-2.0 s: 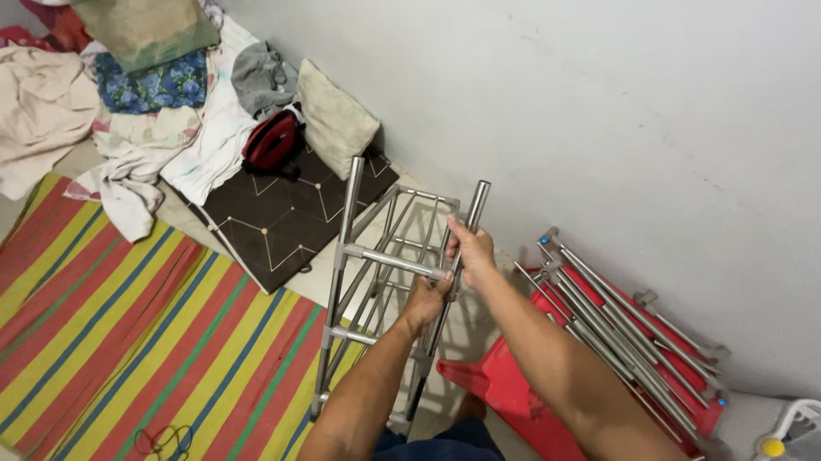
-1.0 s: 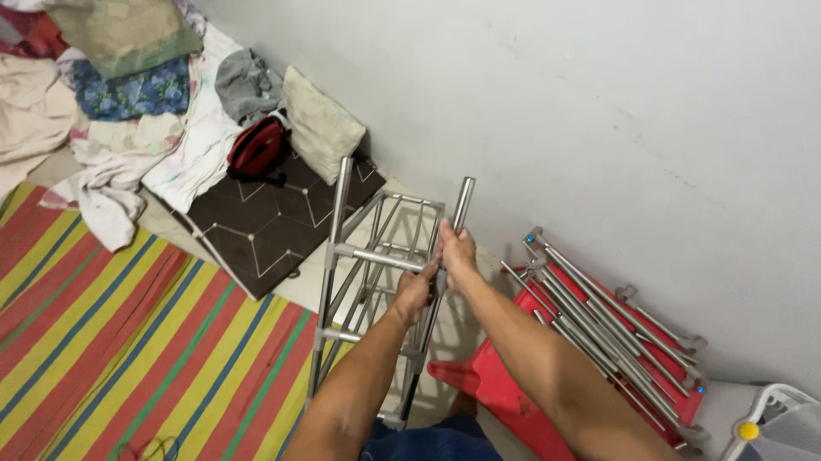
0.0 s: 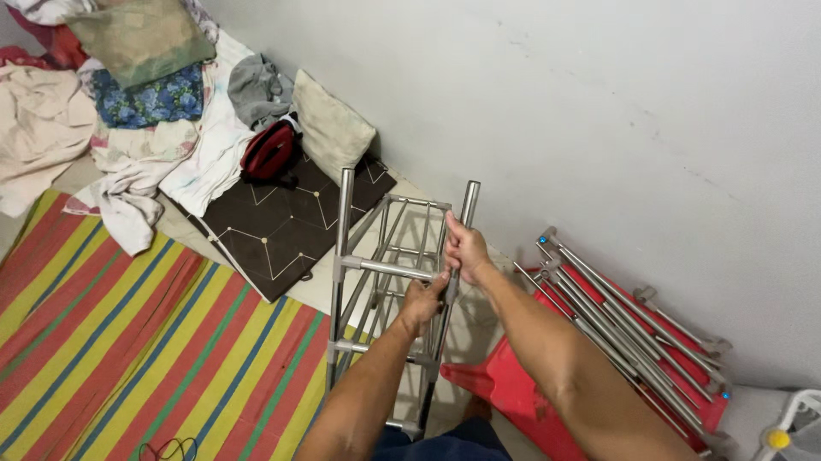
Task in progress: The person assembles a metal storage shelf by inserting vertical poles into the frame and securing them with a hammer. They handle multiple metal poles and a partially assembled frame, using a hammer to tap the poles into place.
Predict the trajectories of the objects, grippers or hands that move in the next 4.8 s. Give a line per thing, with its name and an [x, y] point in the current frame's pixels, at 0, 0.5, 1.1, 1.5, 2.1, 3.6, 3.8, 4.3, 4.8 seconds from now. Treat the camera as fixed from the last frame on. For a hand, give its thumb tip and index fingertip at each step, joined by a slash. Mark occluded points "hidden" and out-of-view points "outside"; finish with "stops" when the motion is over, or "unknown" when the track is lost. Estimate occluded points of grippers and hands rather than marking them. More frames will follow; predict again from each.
short steel pole: [464, 224] [468, 229] [461, 221] [461, 225] [465, 225] [462, 210] [458, 208] [454, 209] [451, 210]
left hand: [448, 275]/[450, 286] [447, 277]/[454, 284] [446, 273]/[449, 288] [445, 271]/[447, 285] [440, 273]/[441, 270] [441, 257]/[449, 259] stops
right hand: [453, 217]/[459, 244] [455, 216]/[455, 238] [452, 210]/[452, 236] [450, 218]/[452, 233] [458, 196]/[451, 212] [443, 195]/[449, 213] [442, 200]/[451, 217] [441, 198]/[447, 209] [433, 195]/[440, 207]

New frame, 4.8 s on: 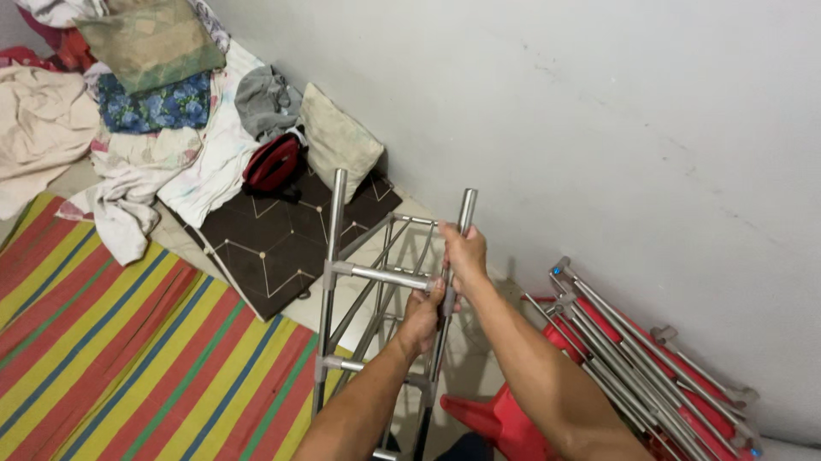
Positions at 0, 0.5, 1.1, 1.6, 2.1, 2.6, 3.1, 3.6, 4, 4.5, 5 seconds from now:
metal shelf frame: [382, 327] [381, 324] [382, 321] [389, 320] [392, 324] [371, 325] [376, 309] [373, 318] [394, 319] [408, 307] [364, 327]
short steel pole: [462, 234] [466, 237] [469, 236] [476, 237] [473, 241] [420, 215] [328, 265] [273, 276] [178, 293] [133, 313] [53, 351]
left hand: [442, 279]/[451, 284] [444, 283]/[454, 291] [448, 283]/[450, 285] [453, 281]/[459, 287] [451, 283]/[457, 285] [405, 252]/[409, 261] [297, 301]/[325, 317] [216, 357]/[252, 364] [131, 369]/[198, 353] [290, 396]/[298, 388] [272, 308]/[300, 310]
right hand: [443, 217]/[450, 230] [449, 234]/[459, 242] [454, 229]/[471, 247] [458, 226]/[461, 250] [489, 248]/[471, 252] [449, 302]/[442, 283] [480, 248]/[465, 255] [479, 243]/[464, 256] [480, 247]/[471, 274] [450, 255]/[446, 287] [413, 271]/[414, 309]

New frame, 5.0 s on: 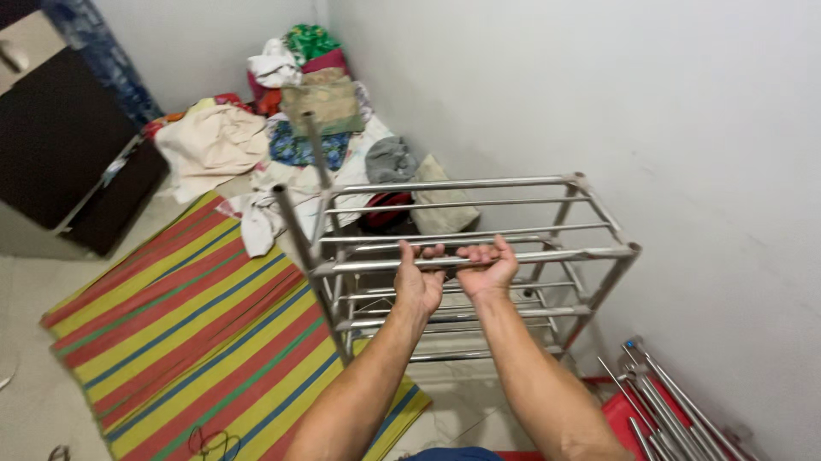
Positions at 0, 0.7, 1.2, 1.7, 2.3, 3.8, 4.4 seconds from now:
metal shelf frame: [459, 269] [430, 249] [451, 261] [473, 271] [495, 312] [480, 340] [483, 335]
short steel pole: [295, 227] [240, 212] [276, 176] [378, 174] [470, 173] [480, 235] [488, 238]
left hand: [402, 246]/[419, 252] [355, 229]/[365, 248] [365, 216]/[370, 232] [498, 257]/[488, 274] [481, 253]/[487, 263] [458, 292]/[450, 257] [541, 328]/[538, 297]
right hand: [500, 236]/[497, 259] [604, 279]/[597, 291] [627, 263]/[575, 267] [511, 265]/[510, 272] [526, 291]/[523, 298] [528, 349]/[534, 336] [519, 345]/[533, 330]

